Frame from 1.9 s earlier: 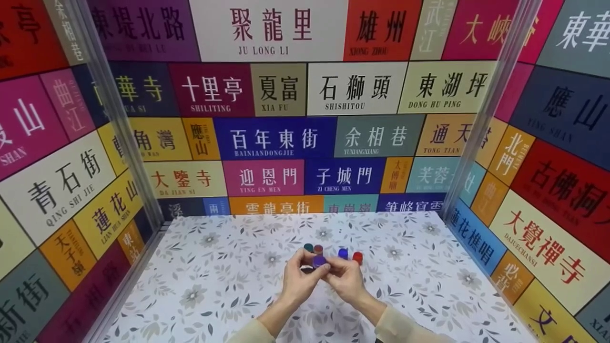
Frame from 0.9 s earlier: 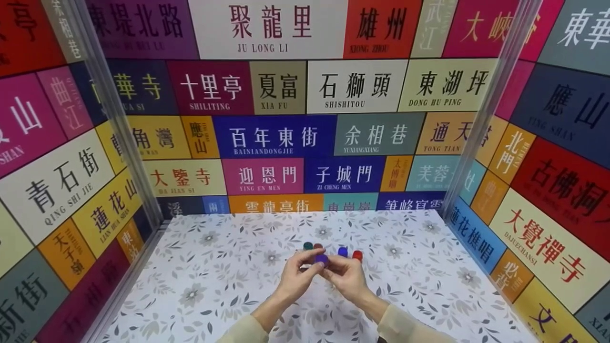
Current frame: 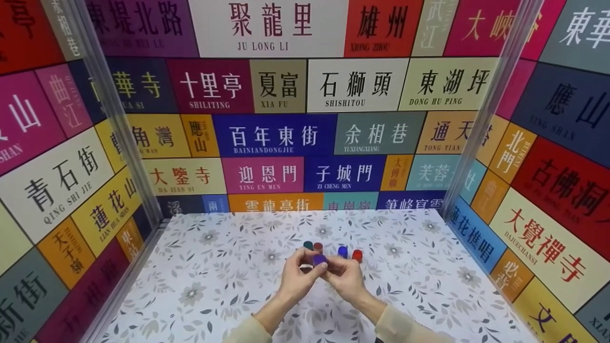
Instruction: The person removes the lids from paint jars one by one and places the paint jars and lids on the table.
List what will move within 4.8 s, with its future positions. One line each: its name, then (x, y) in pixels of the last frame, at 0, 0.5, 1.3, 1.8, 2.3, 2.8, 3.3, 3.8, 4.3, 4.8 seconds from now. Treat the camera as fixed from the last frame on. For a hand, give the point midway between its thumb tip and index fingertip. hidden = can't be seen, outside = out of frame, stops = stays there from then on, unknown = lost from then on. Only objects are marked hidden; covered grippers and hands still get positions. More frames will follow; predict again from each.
right hand: (323, 260) (322, 261) (325, 257) (325, 256) (325, 259) (326, 259) (326, 259) (329, 257) (335, 256) (341, 254)

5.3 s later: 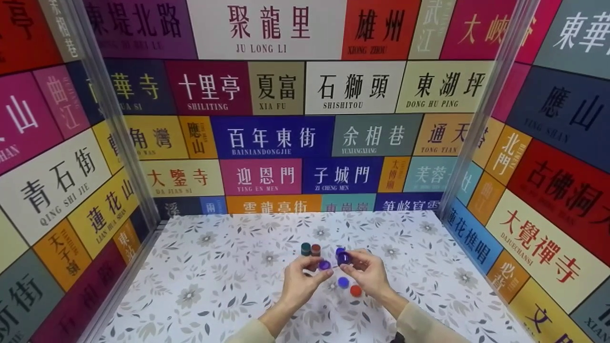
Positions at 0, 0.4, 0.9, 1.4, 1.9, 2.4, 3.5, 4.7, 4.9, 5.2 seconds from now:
purple paint jar: (344, 258) (349, 258) (356, 257) (360, 253) (366, 251) (371, 255) stops
purple jar lid: (324, 266) (330, 272) (342, 281) (352, 285) (359, 290) (365, 294) (372, 293) stops
left hand: (335, 260) (341, 268) (350, 278) (361, 283) (367, 288) (374, 292) (375, 289) stops
right hand: (347, 255) (353, 255) (359, 253) (364, 249) (369, 248) (374, 249) stops

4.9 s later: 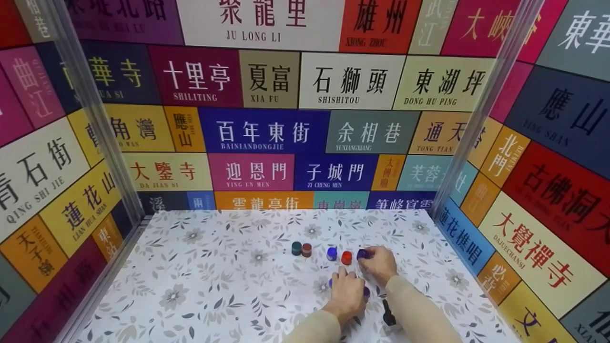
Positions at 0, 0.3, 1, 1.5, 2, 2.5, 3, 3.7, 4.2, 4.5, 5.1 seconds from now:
left hand: (366, 287) (366, 288) (370, 283) (362, 281) (345, 276) (325, 271) (310, 267) (303, 266) stops
right hand: (368, 251) (367, 251) (367, 242) (363, 239) (352, 238) (336, 240) (322, 243) (316, 246) stops

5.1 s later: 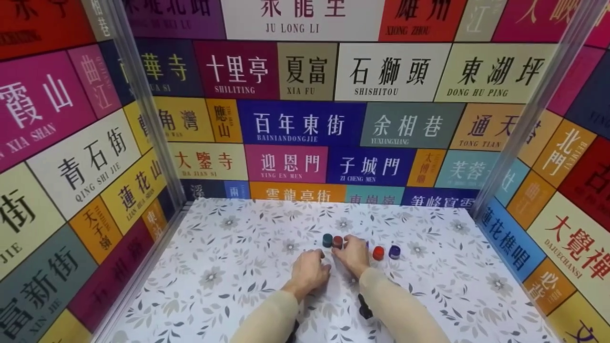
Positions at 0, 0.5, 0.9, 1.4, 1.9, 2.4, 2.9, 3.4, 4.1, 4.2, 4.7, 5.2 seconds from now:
brown paint jar: (337, 242) (337, 242) (338, 242) (337, 243) (338, 246) (343, 245) (350, 246) (346, 248) (340, 249) stops
left hand: (332, 257) (330, 259) (329, 259) (330, 258) (330, 254) (335, 252) (339, 249) (342, 247) (345, 243) (346, 242) (350, 244) (354, 248)

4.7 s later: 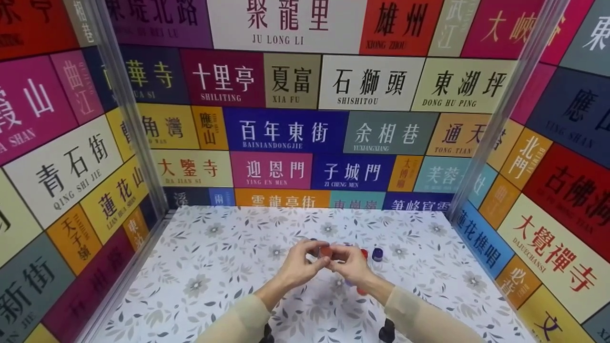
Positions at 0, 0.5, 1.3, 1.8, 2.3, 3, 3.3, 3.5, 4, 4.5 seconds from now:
left hand: (336, 246) (339, 250) (336, 254) stops
right hand: (327, 251) (330, 253) (329, 258) stops

